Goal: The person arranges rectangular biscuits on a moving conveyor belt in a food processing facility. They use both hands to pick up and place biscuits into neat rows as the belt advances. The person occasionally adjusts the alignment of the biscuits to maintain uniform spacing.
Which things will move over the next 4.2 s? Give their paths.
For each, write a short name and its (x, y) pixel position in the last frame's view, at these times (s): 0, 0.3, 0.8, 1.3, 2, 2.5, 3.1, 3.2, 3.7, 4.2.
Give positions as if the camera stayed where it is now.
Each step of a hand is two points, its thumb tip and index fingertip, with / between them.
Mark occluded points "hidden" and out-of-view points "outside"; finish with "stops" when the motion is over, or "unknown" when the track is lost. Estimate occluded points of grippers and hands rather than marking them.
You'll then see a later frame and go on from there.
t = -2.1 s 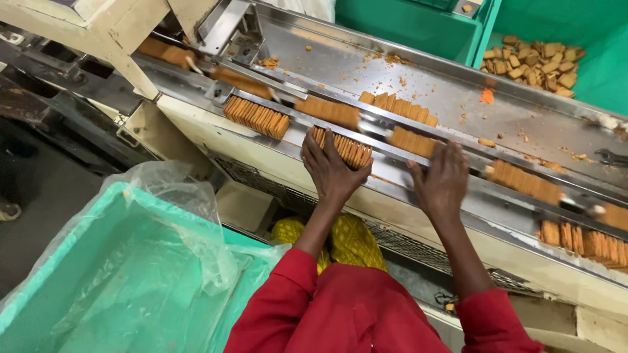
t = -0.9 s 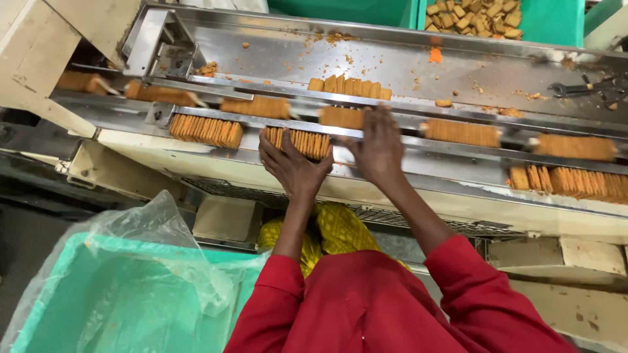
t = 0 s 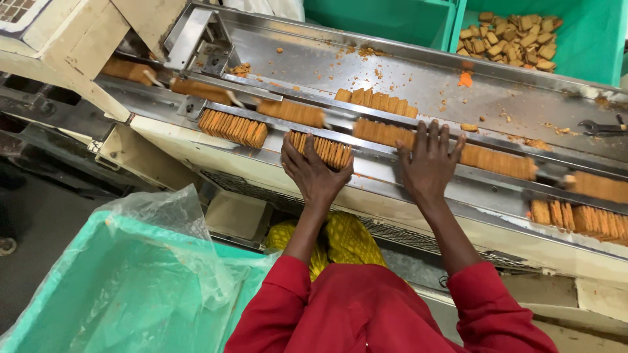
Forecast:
small bunch of biscuits: (541, 212) (541, 212) (541, 212) (541, 212) (541, 212) (541, 212) (563, 213) (562, 211) (420, 153) (396, 137)
right hand: (400, 142)/(424, 123) (398, 144)/(419, 123) (400, 144)/(420, 124) (500, 146)/(547, 151) (389, 185)/(400, 169) (515, 206)/(554, 202) (556, 218)/(568, 212) (559, 220)/(570, 214) (412, 155)/(421, 144) (386, 142)/(392, 125)

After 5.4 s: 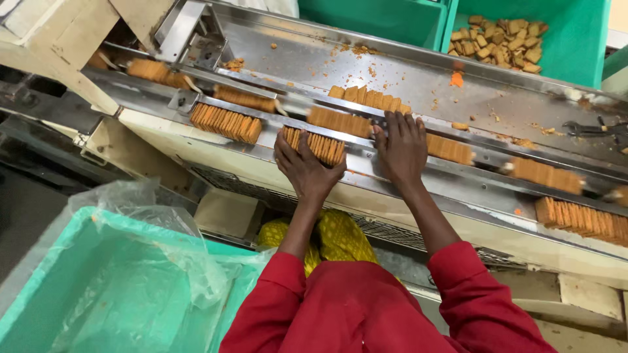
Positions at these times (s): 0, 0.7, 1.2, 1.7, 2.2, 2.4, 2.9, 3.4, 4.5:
stack of rectangular biscuits: (313, 145) (323, 151) (329, 150) (325, 150) (330, 151) (326, 150) (317, 148) (322, 149) (323, 149)
left hand: (342, 154)/(300, 130) (351, 170)/(315, 135) (356, 169)/(318, 134) (354, 171)/(315, 135) (357, 165)/(321, 136) (350, 167)/(318, 137) (346, 161)/(312, 133) stops
right hand: (378, 126)/(390, 112) (382, 153)/(395, 136) (466, 164)/(481, 158) (509, 169)/(546, 162) (527, 149)/(531, 143) (396, 158)/(402, 140) (436, 152)/(445, 138) (449, 150)/(456, 141) (364, 148)/(388, 127)

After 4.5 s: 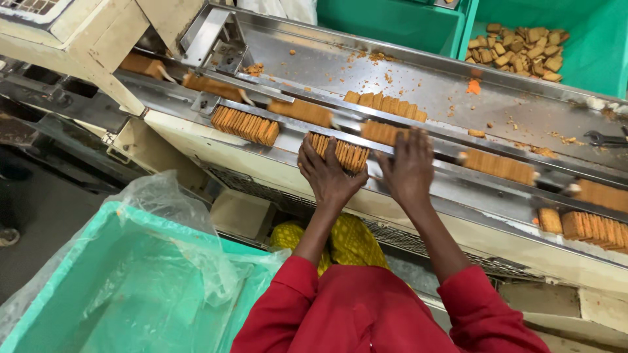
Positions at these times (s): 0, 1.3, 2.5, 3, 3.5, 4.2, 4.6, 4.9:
right hand: (378, 153)/(403, 132) (374, 149)/(400, 126) (359, 155)/(378, 130) (387, 156)/(406, 133) (374, 148)/(384, 127) (390, 150)/(405, 131) (443, 161)/(478, 145) (521, 165)/(562, 155)

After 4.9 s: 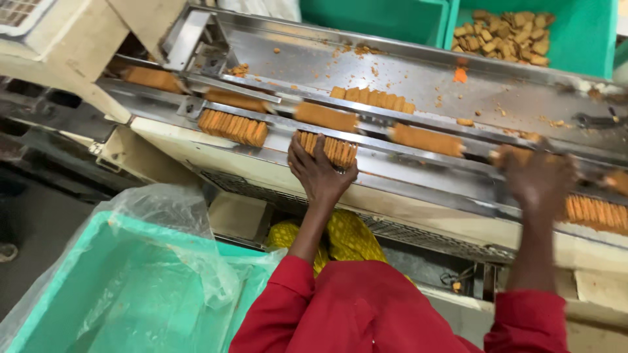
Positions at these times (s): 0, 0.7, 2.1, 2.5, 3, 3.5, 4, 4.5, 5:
right hand: (510, 150)/(550, 138) (367, 147)/(390, 121) (385, 146)/(406, 125) (385, 152)/(413, 124) (377, 142)/(385, 123) (412, 150)/(431, 130) (347, 149)/(357, 124) (370, 145)/(379, 126) (378, 142)/(387, 129)

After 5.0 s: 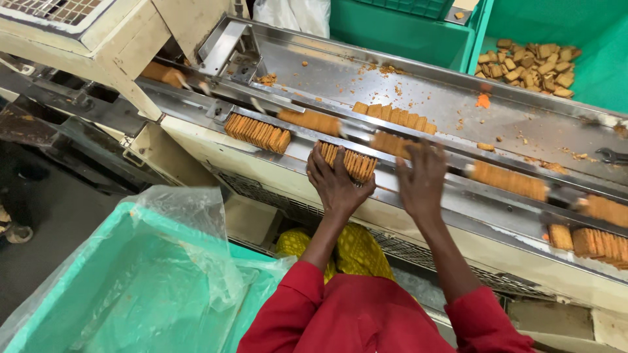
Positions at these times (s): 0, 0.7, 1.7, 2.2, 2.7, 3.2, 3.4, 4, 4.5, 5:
stack of rectangular biscuits: (257, 132) (257, 132) (257, 132) (255, 132) (349, 166) (302, 148) (302, 148) (305, 145) (309, 148) (302, 147)
left hand: (370, 174)/(340, 147) (345, 183)/(350, 152) (430, 187)/(428, 180) (283, 146)/(243, 118) (371, 176)/(340, 150) (330, 161)/(291, 134) (330, 161)/(292, 133) (336, 159)/(299, 131) (337, 160)/(301, 136) (329, 159)/(292, 134)
right hand: (397, 160)/(408, 148) (365, 188)/(361, 157) (538, 179)/(555, 171) (385, 188)/(388, 178) (370, 186)/(375, 169) (350, 156)/(363, 132) (377, 170)/(402, 146) (407, 161)/(429, 136) (424, 169)/(452, 149) (380, 158)/(395, 134)

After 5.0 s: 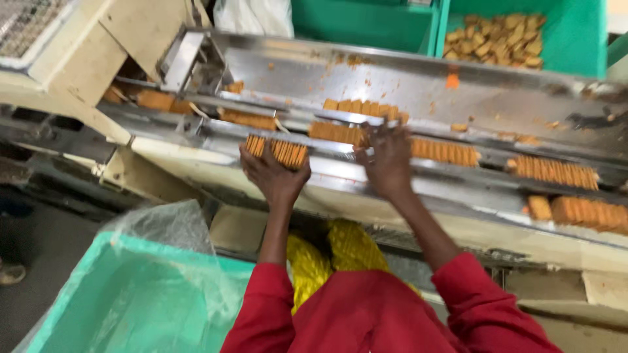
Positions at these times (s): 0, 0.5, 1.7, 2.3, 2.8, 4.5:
right hand: (356, 152)/(368, 126) (394, 156)/(418, 132) (324, 160)/(334, 132) (333, 157)/(346, 130) (377, 159)/(401, 130) unknown

